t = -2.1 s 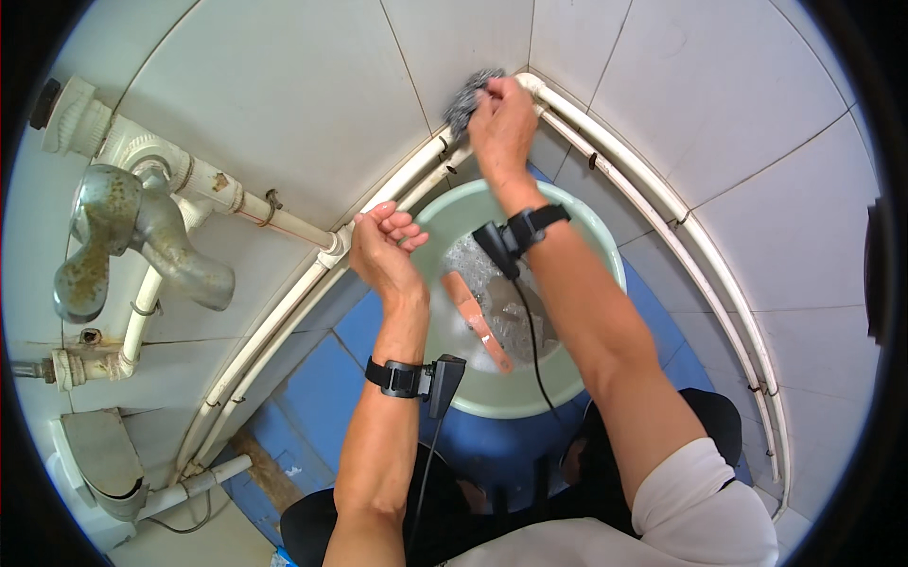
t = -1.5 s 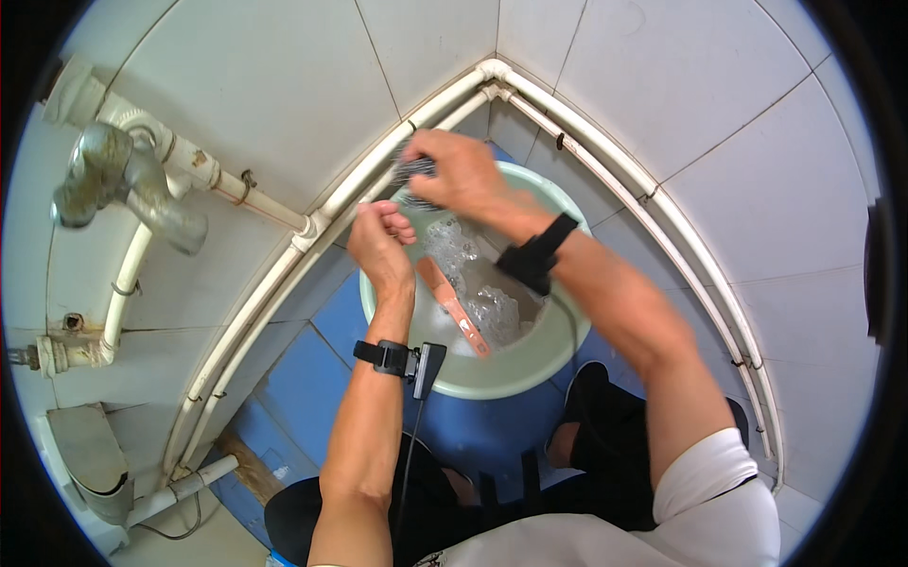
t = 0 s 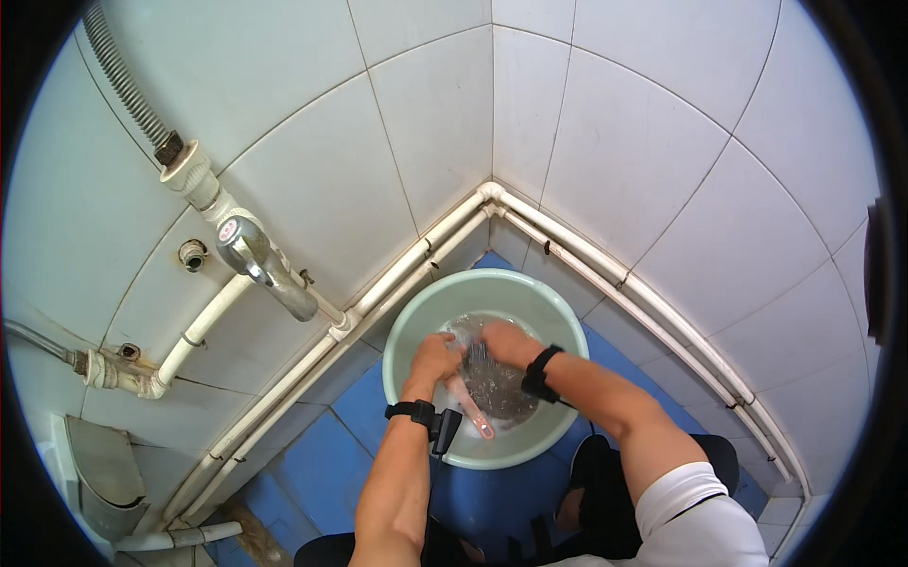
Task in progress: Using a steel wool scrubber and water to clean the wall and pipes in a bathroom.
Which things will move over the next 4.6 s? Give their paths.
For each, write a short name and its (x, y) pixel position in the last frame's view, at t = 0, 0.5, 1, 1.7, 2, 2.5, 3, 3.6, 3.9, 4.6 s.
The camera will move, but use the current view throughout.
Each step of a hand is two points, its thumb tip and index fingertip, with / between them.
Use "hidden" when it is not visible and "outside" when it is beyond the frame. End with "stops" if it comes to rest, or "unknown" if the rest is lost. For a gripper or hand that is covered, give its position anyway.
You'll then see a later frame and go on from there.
steel wool scrubber: (472, 335) (473, 82) (449, 77) (436, 54) (460, 27) outside outside outside (379, 45) (463, 70)
left hand: (458, 350)/(447, 339) (417, 202)/(412, 199) (370, 192)/(374, 194) (391, 176)/(397, 172) (394, 178)/(400, 174) (403, 162)/(409, 156) (405, 156)/(414, 152) (375, 172)/(383, 165) (367, 172)/(375, 168) (370, 173)/(376, 167)
right hand: (484, 346)/(479, 343) (467, 92)/(476, 73) (437, 83)/(444, 71) (430, 52)/(439, 47) (437, 28)/(445, 24) outside outside outside (386, 34)/(396, 23) (446, 64)/(466, 52)

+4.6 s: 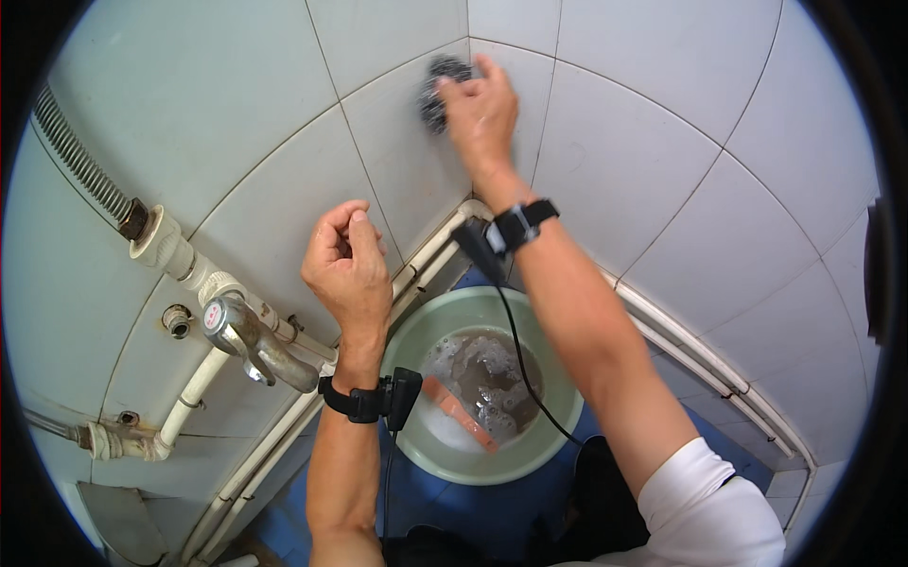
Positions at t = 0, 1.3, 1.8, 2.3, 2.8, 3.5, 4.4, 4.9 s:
steel wool scrubber: (443, 94) (455, 105) (461, 117) (460, 122) (458, 112) (461, 198) (452, 195) (434, 194)
left hand: (355, 213)/(360, 206) (395, 206)/(400, 198) (398, 204)/(403, 198) (382, 209)/(388, 203) (385, 209)/(390, 205) (401, 223)/(406, 221) stops
right hand: (424, 89)/(444, 74) (461, 82)/(466, 79) (467, 100)/(471, 97) (464, 106)/(471, 105) (460, 100)/(464, 105) (462, 181)/(467, 186) (450, 174)/(460, 172) (435, 182)/(448, 180)

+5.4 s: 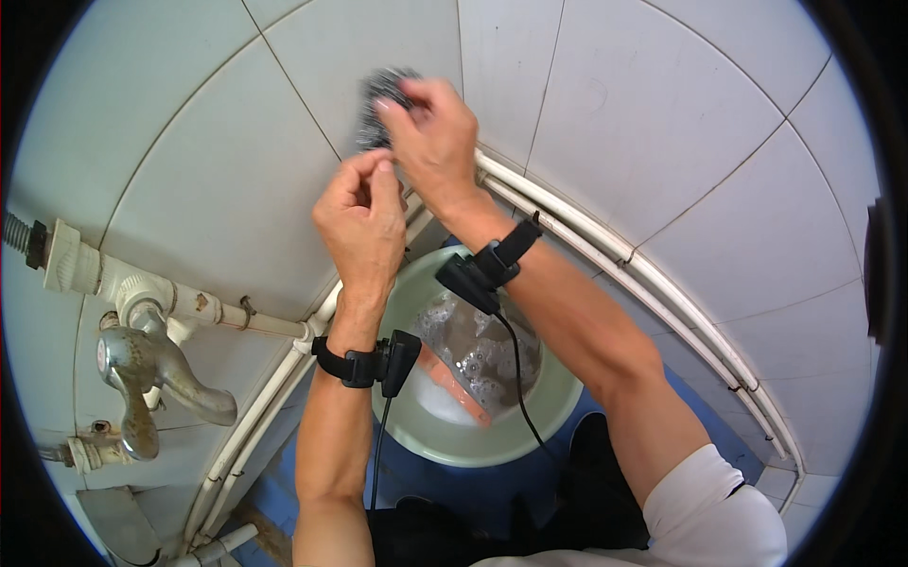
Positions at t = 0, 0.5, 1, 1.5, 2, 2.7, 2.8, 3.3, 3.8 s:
steel wool scrubber: (383, 106) (333, 102) (308, 120) (278, 122) (453, 134) (461, 155) (437, 176) (398, 214) (405, 201)
left hand: (381, 162)/(389, 157) (309, 174)/(351, 164) (290, 184)/(327, 162) (296, 186)/(315, 165) (369, 184)/(393, 177) (320, 192)/(353, 191) (323, 191)/(356, 192) (338, 193)/(367, 198) (361, 196)/(389, 204)
right hand: (395, 108)/(413, 99) (346, 114)/(364, 97) (318, 140)/(323, 115) (300, 149)/(299, 125) (457, 120)/(464, 121) (461, 152)/(465, 154) (438, 172)/(445, 176) (420, 213)/(418, 207) (415, 215)/(415, 210)

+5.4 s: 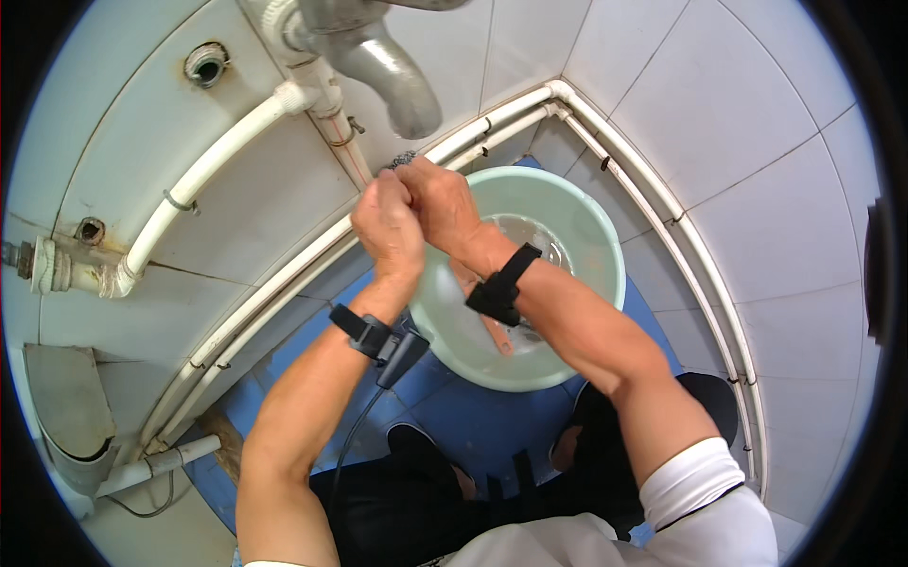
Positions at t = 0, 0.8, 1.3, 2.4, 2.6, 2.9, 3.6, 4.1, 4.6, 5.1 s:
steel wool scrubber: (400, 167) (483, 177) (427, 188) (418, 212) (475, 159) (412, 211) (515, 229) (525, 261) (548, 120) (539, 127)
left hand: (389, 172)/(407, 202) (420, 185)/(429, 215) (422, 204)/(432, 232) (398, 218)/(407, 241) (394, 217)/(403, 242) (397, 212)/(406, 237) (452, 227)/(454, 244) (491, 249)/(483, 260) (488, 209)/(482, 220) (497, 202)/(491, 214)
right hand: (406, 192)/(398, 178) (481, 169)/(483, 158) (434, 197)/(430, 187) (431, 191)/(432, 190) (460, 166)/(461, 159) (425, 192)/(426, 187) (517, 225)/(517, 220) (529, 266)/(527, 265) (548, 117)/(551, 111) (538, 131)/(536, 127)

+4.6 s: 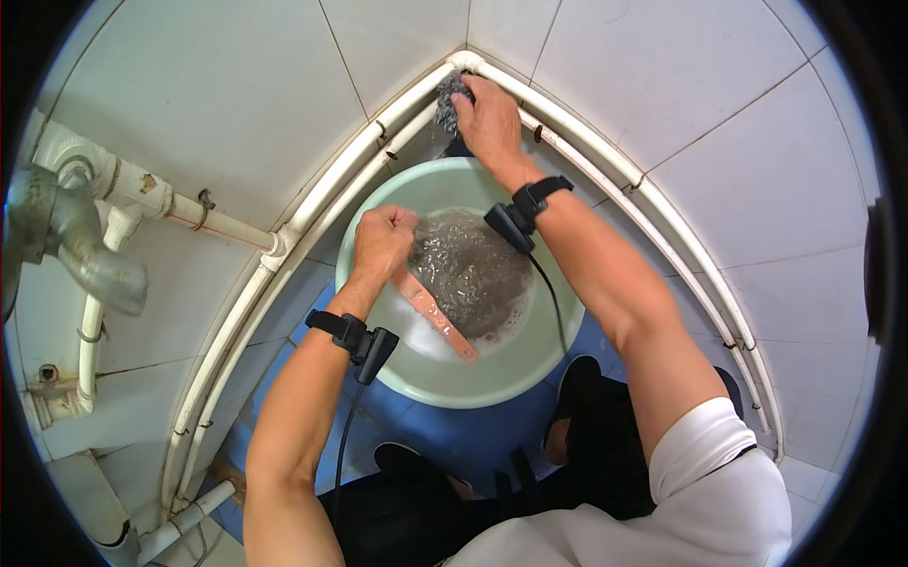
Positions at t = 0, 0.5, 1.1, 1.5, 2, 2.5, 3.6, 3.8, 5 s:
steel wool scrubber: (453, 103) (444, 114) (395, 149) (446, 114) (462, 100) (452, 98) (485, 226) (459, 291) (185, 116)
left hand: (410, 216)/(407, 229) (415, 209)/(413, 222) (416, 197)/(416, 212) (414, 187)/(417, 196) (440, 190)/(442, 202) (435, 184)/(435, 195) (437, 266)/(432, 262) (426, 279)/(422, 272) (213, 189)/(263, 167)
right hand: (451, 101)/(454, 92) (445, 118)/(441, 115) (420, 146)/(413, 140) (451, 107)/(451, 92) (461, 101)/(466, 92) (457, 94)/(461, 65) (487, 221)/(488, 217) (462, 279)/(467, 280) (206, 108)/(192, 73)

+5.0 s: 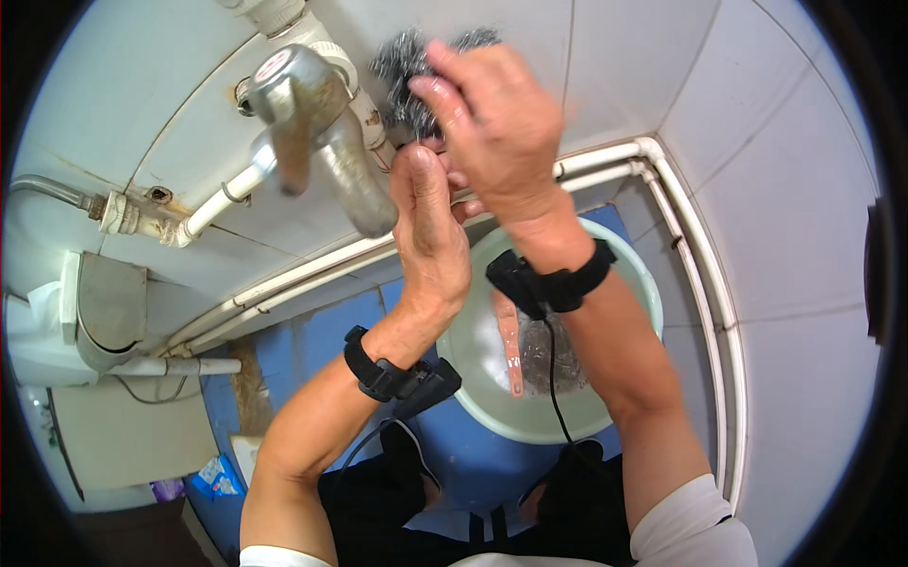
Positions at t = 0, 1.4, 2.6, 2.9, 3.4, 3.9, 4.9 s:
steel wool scrubber: (421, 81) (463, 88) (407, 108) outside outside (451, 242) (577, 285)
left hand: (417, 153)/(459, 154) (448, 164)/(491, 162) (409, 153)/(414, 126) (470, 110)/(489, 74) (435, 143)/(475, 120) (424, 249)/(421, 218) (490, 310)/(483, 289)
right hand: (441, 85)/(444, 51) (473, 96)/(477, 82) (417, 123)/(417, 111) (515, 13)/outside (389, 2)/outside (461, 245)/(467, 232) (582, 281)/(580, 276)

